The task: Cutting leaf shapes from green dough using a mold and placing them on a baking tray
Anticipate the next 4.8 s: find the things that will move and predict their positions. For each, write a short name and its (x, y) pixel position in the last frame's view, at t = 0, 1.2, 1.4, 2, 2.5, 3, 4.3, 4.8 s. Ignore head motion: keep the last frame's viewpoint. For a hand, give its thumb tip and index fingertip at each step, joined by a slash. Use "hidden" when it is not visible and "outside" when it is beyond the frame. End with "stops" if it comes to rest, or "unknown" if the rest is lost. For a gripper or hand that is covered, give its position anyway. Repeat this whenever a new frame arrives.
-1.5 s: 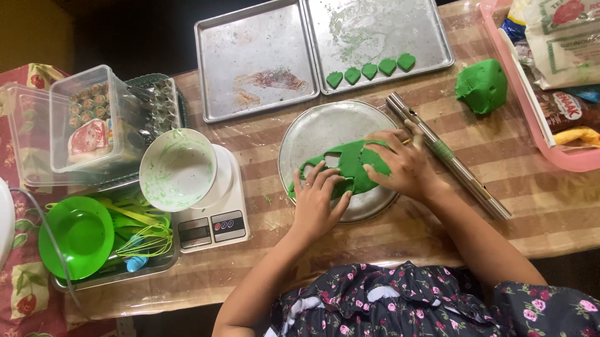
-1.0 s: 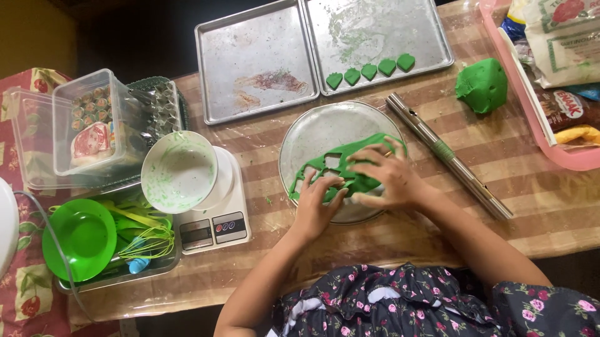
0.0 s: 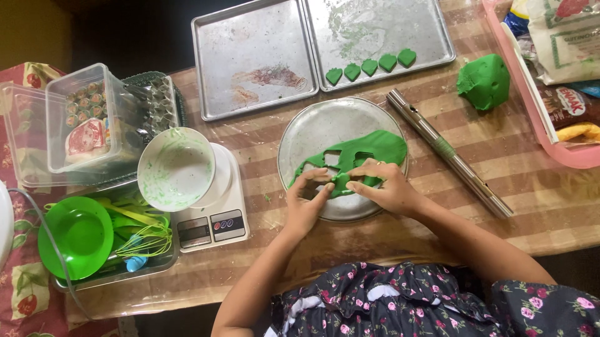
leaf-shaped green dough piece: (341, 180) (338, 186) (336, 187) (335, 186) (336, 192) stops
left hand: (332, 185)/(324, 170) (338, 191)/(332, 178) (336, 190)/(331, 183) (333, 189)/(326, 183) (335, 195)/(329, 184) (335, 194)/(329, 181) stops
right hand: (350, 186)/(348, 179) (341, 193)/(336, 179) (343, 195)/(337, 185) (344, 193)/(341, 186) (348, 196)/(344, 194) (346, 198)/(343, 197) (343, 199)/(344, 192) (348, 195)/(348, 194)

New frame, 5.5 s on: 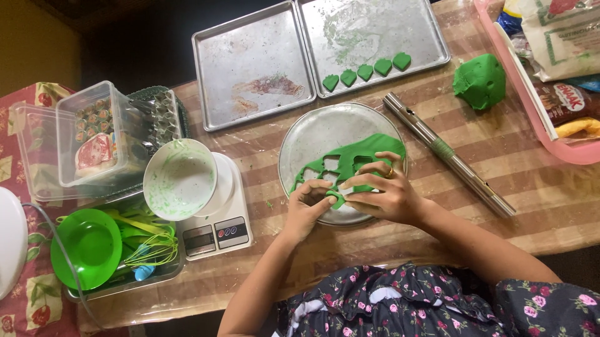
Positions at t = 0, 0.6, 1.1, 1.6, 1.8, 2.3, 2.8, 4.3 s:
left hand: (334, 200)/(329, 184) (334, 199)/(328, 185) (340, 203)/(336, 195) stops
right hand: (347, 199)/(348, 200) (349, 200)/(350, 199) (343, 200)/(344, 195) (344, 199)/(346, 196) (343, 200)/(343, 197) (344, 201)/(342, 198) (343, 200)/(339, 194) (345, 199)/(340, 188)

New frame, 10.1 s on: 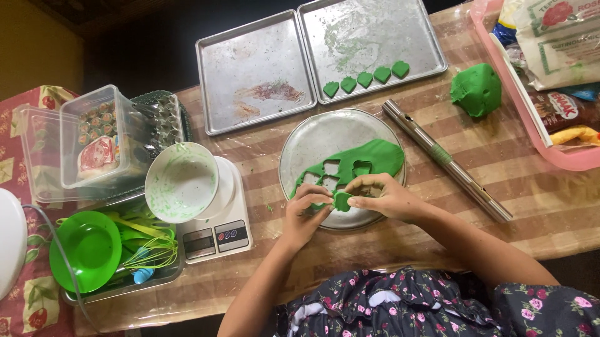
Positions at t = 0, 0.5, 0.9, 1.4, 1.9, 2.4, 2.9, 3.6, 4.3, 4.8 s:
left hand: (333, 204)/(332, 201) (332, 203)/(331, 200) (329, 201)/(329, 198) (331, 201)/(326, 190) (332, 201)/(327, 189) (330, 200)/(326, 190) (329, 197)/(332, 188) (337, 205)/(337, 193) (337, 205)/(339, 199) (340, 207)/(341, 196)

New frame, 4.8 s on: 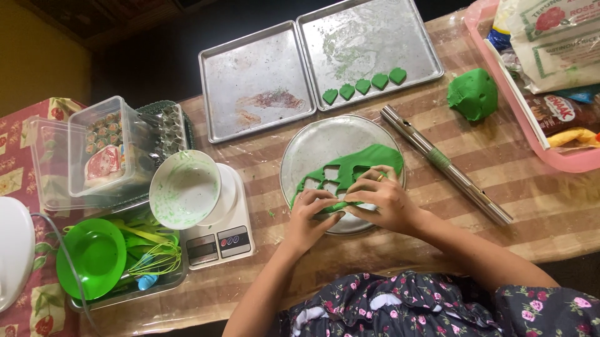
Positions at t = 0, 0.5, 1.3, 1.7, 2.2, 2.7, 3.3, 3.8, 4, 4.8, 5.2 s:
leaf-shaped green dough piece: (340, 205) (340, 205) (341, 205) (340, 206) (340, 208) (340, 206) (340, 207) (341, 209) (340, 213) (338, 218) (337, 218)
left hand: (341, 212)/(342, 201) (339, 209)/(341, 203) (338, 208)/(339, 203) (338, 212)/(335, 199) (338, 213)/(335, 199) (337, 209)/(339, 205) (341, 213)/(341, 208) (341, 214)/(341, 207) (345, 218)/(341, 209) (345, 221)/(339, 218) (346, 220)/(340, 219)
right hand: (348, 204)/(344, 202) (346, 207)/(343, 203) (344, 211)/(343, 202) (343, 211)/(346, 206) (344, 213)/(344, 208) (344, 211)/(346, 204) (345, 211)/(348, 205) (345, 213)/(345, 207) (343, 216)/(343, 210) (344, 222)/(343, 215) (342, 222)/(343, 215)

